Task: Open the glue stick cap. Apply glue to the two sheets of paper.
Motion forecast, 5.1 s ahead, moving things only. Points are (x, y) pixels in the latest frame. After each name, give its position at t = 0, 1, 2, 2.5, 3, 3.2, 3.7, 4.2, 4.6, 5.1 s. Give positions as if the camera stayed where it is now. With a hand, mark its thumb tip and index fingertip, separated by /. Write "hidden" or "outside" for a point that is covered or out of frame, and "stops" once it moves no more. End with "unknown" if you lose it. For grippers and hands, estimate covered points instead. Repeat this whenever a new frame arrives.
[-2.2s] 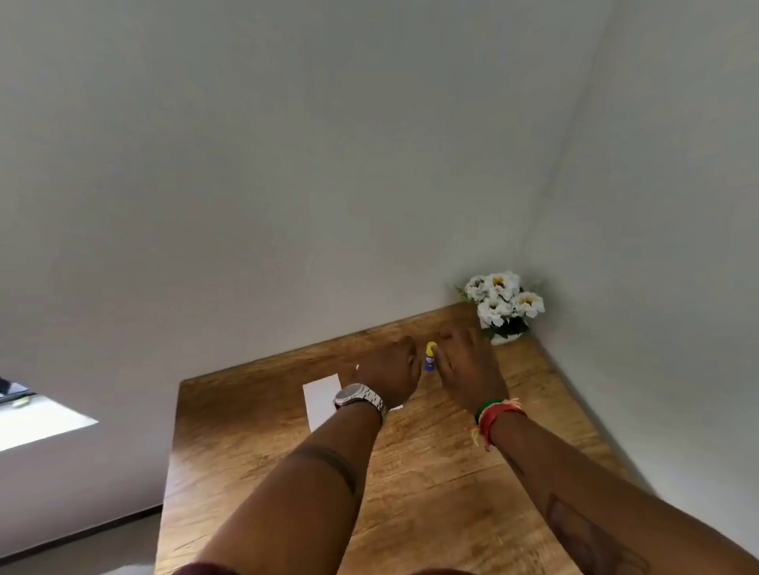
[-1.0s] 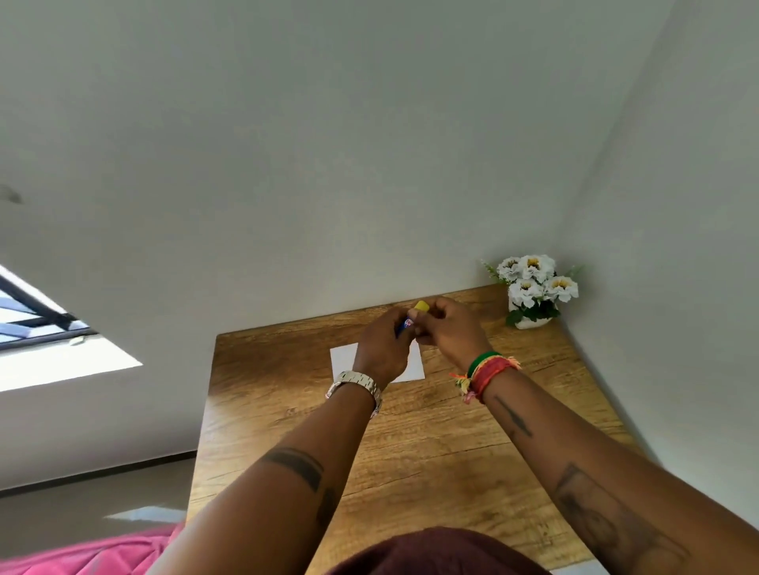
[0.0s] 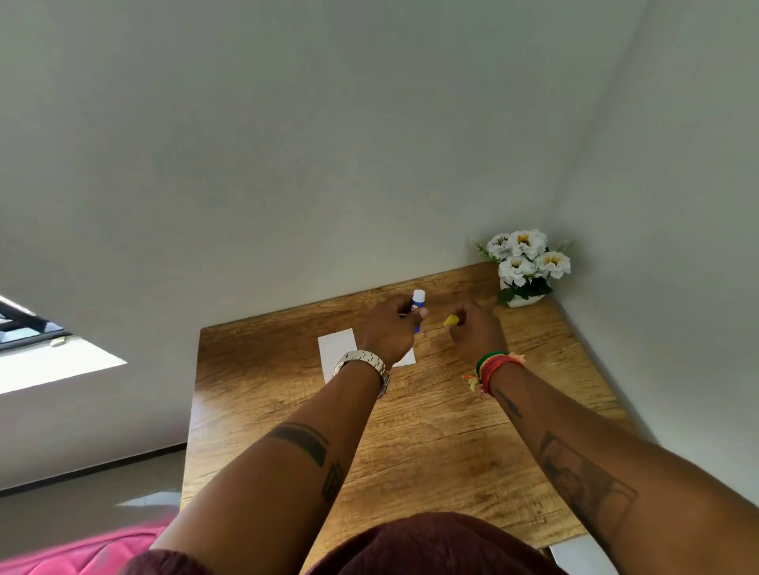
blue glue stick: (419, 309) (382, 295) (380, 240) (383, 241) (382, 239) (384, 239) (384, 241) (376, 257) (374, 284) (354, 310)
left hand: (423, 307)/(419, 301) (388, 289)/(385, 285) (382, 235)/(383, 228) (383, 234)/(385, 227) (383, 234)/(382, 225) (382, 234)/(383, 228) (380, 236)/(383, 231) (377, 251)/(377, 246) (351, 299)/(351, 287) (335, 360)/(333, 340)
right hand: (456, 328)/(452, 322) (384, 319)/(395, 305) (399, 258)/(373, 259) (402, 253)/(376, 259) (401, 255)/(376, 254) (409, 249)/(373, 261) (408, 252)/(371, 266) (394, 261)/(369, 267) (384, 281)/(373, 284) (357, 312)/(357, 310)

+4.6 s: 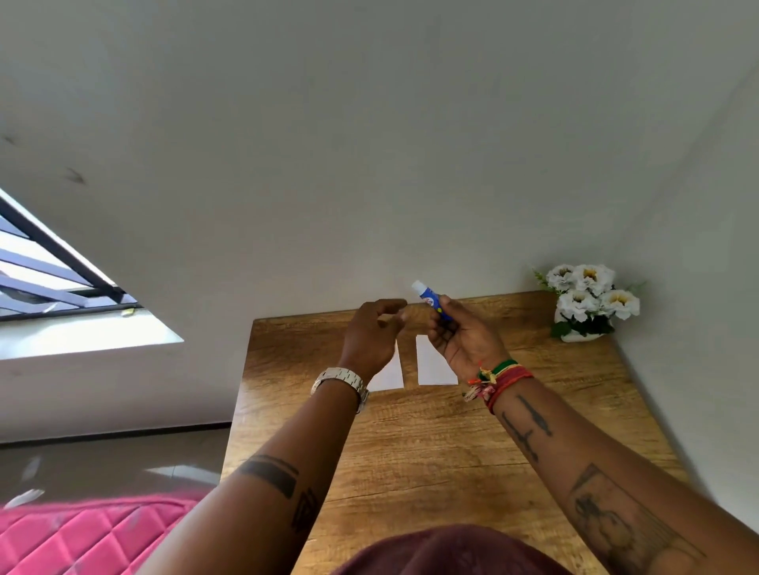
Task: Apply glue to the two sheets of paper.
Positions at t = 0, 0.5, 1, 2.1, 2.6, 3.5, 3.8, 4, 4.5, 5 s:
blue glue stick: (432, 301) (404, 323) (398, 327) (407, 364) (427, 346) (402, 343) (399, 345) (404, 352) (419, 351) (413, 349)
left hand: (406, 313)/(407, 301) (378, 369)/(377, 349) (382, 376)/(382, 347) (382, 375)/(381, 345) (375, 377)/(371, 364) (382, 387)/(384, 366) (375, 386)/(385, 362) (378, 385)/(385, 362) (379, 391)/(384, 363) (394, 383)/(388, 369)
right hand: (442, 299)/(430, 300) (406, 325)/(406, 323) (395, 332)/(397, 325) (406, 369)/(410, 366) (426, 352)/(426, 344) (400, 349)/(402, 341) (400, 351)/(399, 346) (406, 357)/(408, 353) (419, 357)/(419, 351) (410, 354)/(414, 340)

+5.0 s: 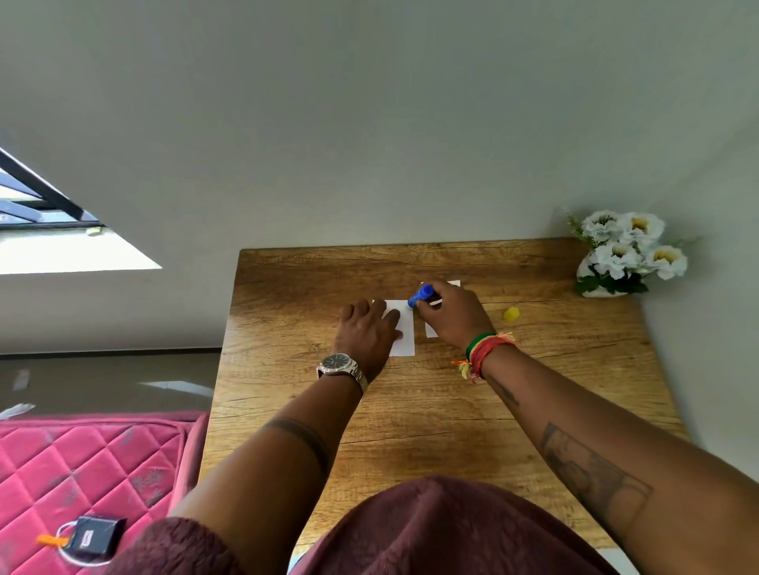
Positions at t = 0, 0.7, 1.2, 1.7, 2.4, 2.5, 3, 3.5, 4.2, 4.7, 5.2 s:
blue glue stick: (421, 295) (417, 319) (418, 339) (432, 308) (422, 326) (420, 330) (438, 318) (414, 314) (414, 312) (394, 321) (419, 335)
white paper sheet: (396, 327) (398, 328) (397, 327) (400, 331) (400, 332) (400, 332) (405, 335) (394, 351) (404, 342) (402, 348) (405, 342)
left hand: (397, 330)/(391, 314) (392, 331)/(393, 310) (393, 331)/(391, 311) (392, 335)/(382, 321) (392, 334)/(398, 312) (392, 334)/(398, 311) (391, 339)/(399, 321) (372, 328)/(380, 320) (365, 327)/(360, 317) (380, 333)/(364, 317) (379, 332)/(364, 316)
right hand: (418, 300)/(422, 285) (415, 327)/(418, 315) (415, 344)/(419, 334) (431, 313)/(431, 306) (422, 330)/(426, 323) (420, 337)/(424, 327) (435, 323)/(434, 318) (414, 318)/(415, 311) (413, 317)/(414, 311) (394, 327)/(394, 318) (416, 341)/(420, 332)

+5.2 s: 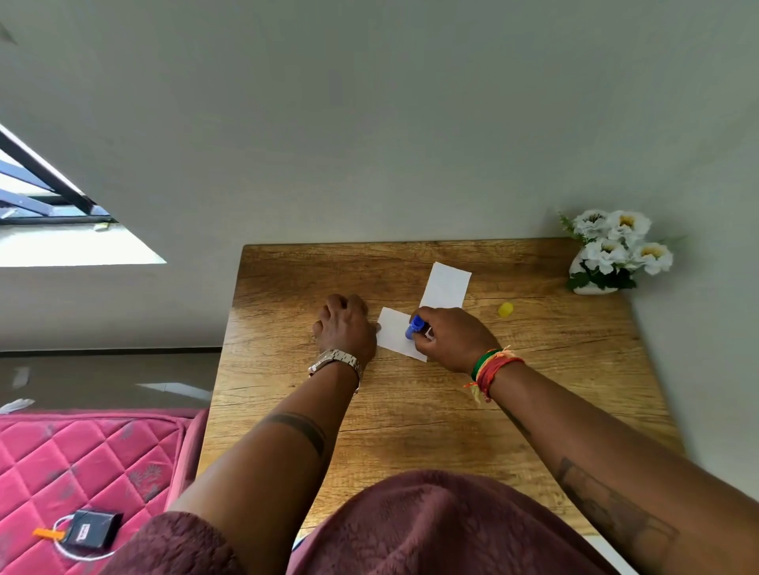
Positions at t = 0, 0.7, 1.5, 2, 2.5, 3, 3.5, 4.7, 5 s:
blue glue stick: (415, 327) (429, 322) (456, 333) (463, 329) (453, 333) (446, 338) (461, 313) (516, 290) (542, 316)
white paper sheet: (402, 334) (401, 329) (424, 342) (421, 347) (422, 350) (426, 356) (426, 335) stops
left hand: (377, 325)/(362, 309) (368, 324)/(374, 317) (398, 345)/(415, 322) (403, 363)/(414, 344) (410, 358)/(410, 350) (414, 357)/(413, 351) (418, 334)/(413, 335) (487, 296)/(486, 282) (501, 313)/(499, 300)
right hand: (413, 332)/(417, 324) (425, 328)/(428, 321) (452, 334)/(455, 333) (460, 332)/(458, 331) (460, 357)/(451, 351) (457, 339)/(444, 315) (461, 320)/(462, 310) (501, 302)/(504, 297) (537, 330)/(538, 327)

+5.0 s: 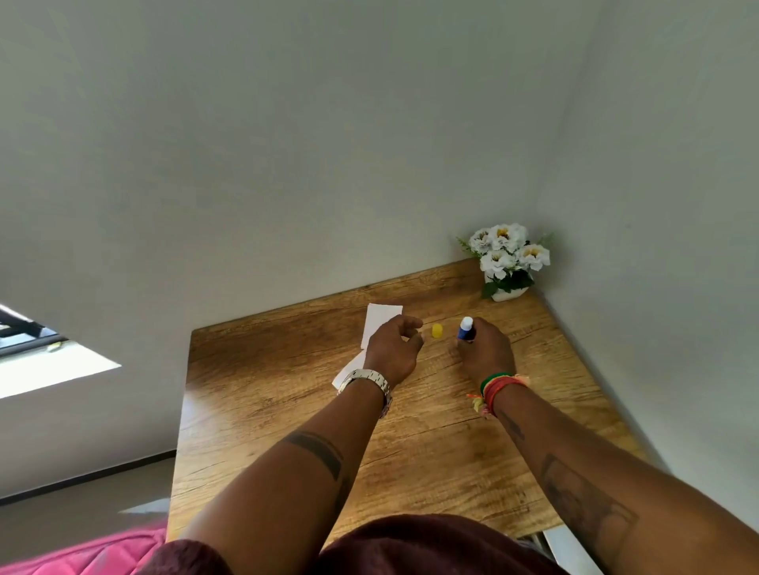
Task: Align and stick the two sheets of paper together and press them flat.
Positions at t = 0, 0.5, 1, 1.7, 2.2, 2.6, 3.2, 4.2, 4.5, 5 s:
white paper sheet: (381, 324) (381, 324) (381, 326) (385, 323) (386, 321) (377, 327) (370, 372) stops
left hand: (422, 333)/(419, 323) (394, 339)/(396, 332) (348, 328)/(356, 328) (368, 311)/(371, 313) (377, 312)/(374, 310) (363, 309)/(363, 307) (342, 374)/(342, 371) stops
right hand: (463, 342)/(464, 339) (455, 359)/(478, 352) (384, 337)/(390, 326) (388, 331)/(396, 313) (386, 330)/(394, 314) (383, 305)/(384, 288) (383, 353)/(384, 352) stops

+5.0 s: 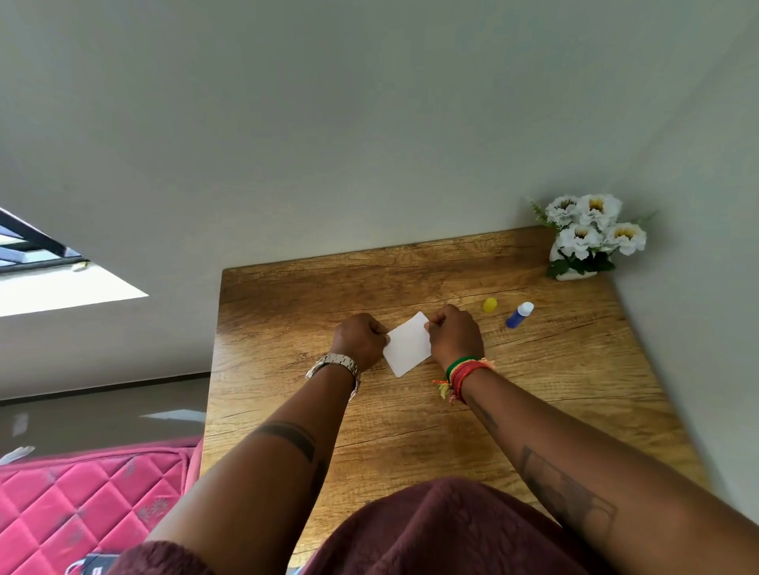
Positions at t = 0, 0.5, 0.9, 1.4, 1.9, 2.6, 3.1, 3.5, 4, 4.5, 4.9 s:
white paper sheet: (408, 344) (408, 342) (409, 334) (408, 332) (406, 331) (407, 330) (406, 329) (406, 327) (407, 326) (407, 320) (405, 320)
left hand: (384, 336)/(385, 336) (381, 334)/(373, 329) (413, 369)/(400, 330) (415, 376)/(401, 328) (406, 364)/(385, 325) (393, 343)/(381, 311) (394, 342)/(381, 310) (395, 340)/(382, 310) (396, 339)/(378, 309) (406, 352)/(393, 314) (405, 357)/(389, 317)
right hand: (430, 321)/(430, 324) (427, 322)/(432, 319) (427, 323)/(433, 312) (411, 359)/(412, 315) (407, 356)/(414, 309) (429, 332)/(447, 301) (426, 354)/(430, 315) (421, 354)/(430, 309) (418, 349)/(421, 304) (414, 345)/(420, 301) (417, 350)/(417, 311)

